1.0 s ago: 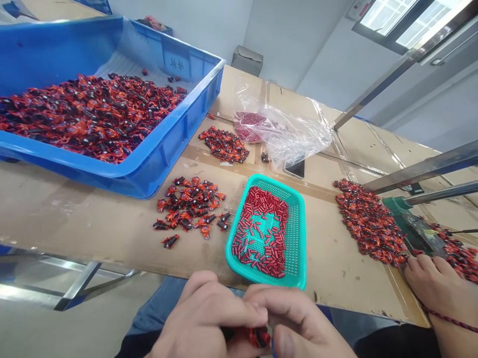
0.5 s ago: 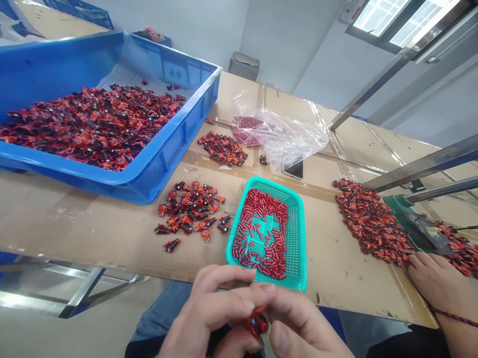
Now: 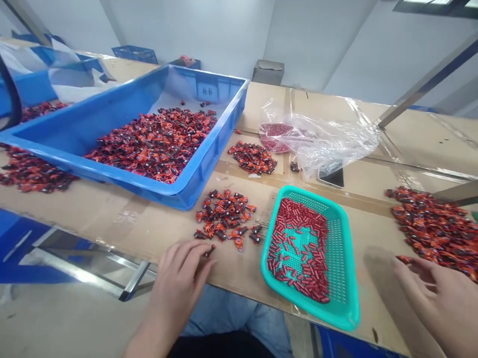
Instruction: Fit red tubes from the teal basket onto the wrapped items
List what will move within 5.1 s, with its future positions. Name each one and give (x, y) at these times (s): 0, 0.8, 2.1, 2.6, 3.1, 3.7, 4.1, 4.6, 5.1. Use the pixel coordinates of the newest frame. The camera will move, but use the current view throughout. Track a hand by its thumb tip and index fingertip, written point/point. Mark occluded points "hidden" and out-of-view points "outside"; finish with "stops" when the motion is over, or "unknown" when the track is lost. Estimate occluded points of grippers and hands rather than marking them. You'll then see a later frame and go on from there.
red and black wrapped item: (404, 260) (406, 230) stops
red and black wrapped item: (208, 252) (284, 278) (328, 338) (342, 357) (393, 250) (424, 257) stops
red and black wrapped item: hidden hidden hidden hidden (244, 246) (262, 252) (285, 287) (303, 329) (337, 338)
left hand: (209, 255)/(211, 248) (261, 280)/(265, 266) unknown
right hand: (390, 261)/(394, 266) (300, 262)/(299, 270) outside/(273, 321) outside (382, 252)/(382, 249) (302, 271)/(306, 277) (300, 265)/(297, 270) (284, 332)/(291, 325) (324, 346)/(292, 308)

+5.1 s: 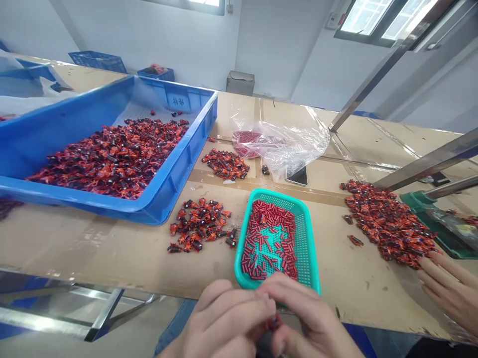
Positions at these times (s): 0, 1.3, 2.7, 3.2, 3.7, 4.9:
red and black wrapped item: (273, 322) (348, 236) (348, 236) (348, 236) (348, 236) hidden
red and black wrapped item: (231, 242) (230, 284) (270, 340) (274, 333) (281, 328) hidden
right hand: (277, 334)/(258, 306) (289, 249)/(281, 251) outside/(240, 324) outside/(247, 349) (288, 325)/(261, 339) (276, 260)/(276, 265)

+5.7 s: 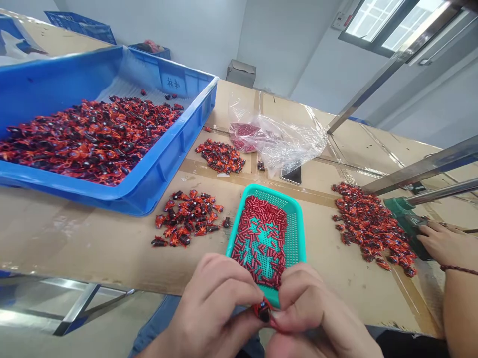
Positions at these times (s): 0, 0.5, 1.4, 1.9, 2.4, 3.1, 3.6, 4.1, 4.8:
red and black wrapped item: (263, 311) (270, 325) (305, 259) hidden hidden hidden hidden hidden hidden
red and black wrapped item: hidden hidden hidden hidden (210, 245) (241, 296) (250, 306) (257, 319) (271, 320)
left hand: (264, 305)/(261, 308) (264, 312)/(258, 328) (229, 273)/(227, 281) (212, 227)/(221, 228) (211, 247)/(221, 242) (231, 296)/(238, 299) (232, 312)/(249, 326) (239, 331)/(253, 342) (266, 326)/(263, 352)
right hand: outside/(281, 330) outside/(262, 302) (308, 260)/(290, 253) (316, 232)/(315, 224) (270, 247)/(268, 256) (275, 319)/(267, 313) (256, 322)/(256, 314) (248, 357)/(223, 324) (396, 238)/(372, 212)

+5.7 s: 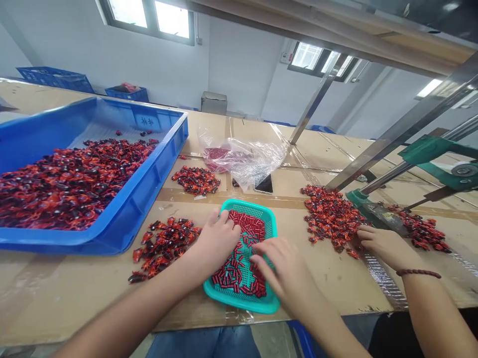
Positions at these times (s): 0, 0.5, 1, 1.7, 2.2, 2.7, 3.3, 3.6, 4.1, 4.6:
red and black wrapped item: hidden (223, 262) (203, 289) (207, 316) (224, 303) (294, 234) (267, 207) stops
red and black wrapped item: (203, 245) (203, 245) (203, 245) (203, 245) (203, 245) (201, 258) (196, 280) (198, 289) (218, 301) (225, 309)
small red tube: hidden hidden hidden hidden hidden hidden hidden (229, 286) (223, 305) (223, 304)
left hand: (231, 231)/(234, 236) (224, 272)/(233, 257) (216, 294)/(215, 279) (212, 314)/(219, 347) (212, 306)/(224, 315) (198, 244)/(212, 244) (212, 288)/(202, 277) (213, 295)/(204, 287) (199, 326)/(221, 314) (206, 331)/(227, 330)
right hand: (254, 256)/(252, 250) (243, 262)/(235, 265) (241, 267)/(229, 269) (225, 339)/(231, 325) (242, 313)/(231, 294) (285, 237)/(287, 227) (241, 268)/(237, 275) (226, 286)/(227, 289) (228, 307)/(230, 320) (233, 313)/(243, 330)

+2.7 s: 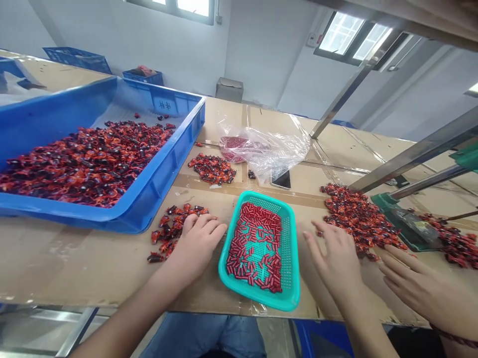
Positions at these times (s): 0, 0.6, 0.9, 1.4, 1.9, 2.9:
red and black wrapped item: (320, 233) (292, 200) stops
red and black wrapped item: (220, 247) (218, 268) (222, 278) (241, 291) (249, 300) (239, 291)
small red tube: hidden hidden (249, 277) (242, 295) stops
left hand: (214, 231)/(228, 232) (234, 278)/(223, 265) (237, 285)/(226, 275) (224, 315)/(243, 304) (229, 320)/(249, 321) (227, 287)/(239, 302)
right hand: (306, 234)/(306, 224) (256, 259)/(251, 266) (245, 277)/(246, 280) (247, 298)/(250, 310) (253, 304)/(266, 324) (251, 295)/(247, 302)

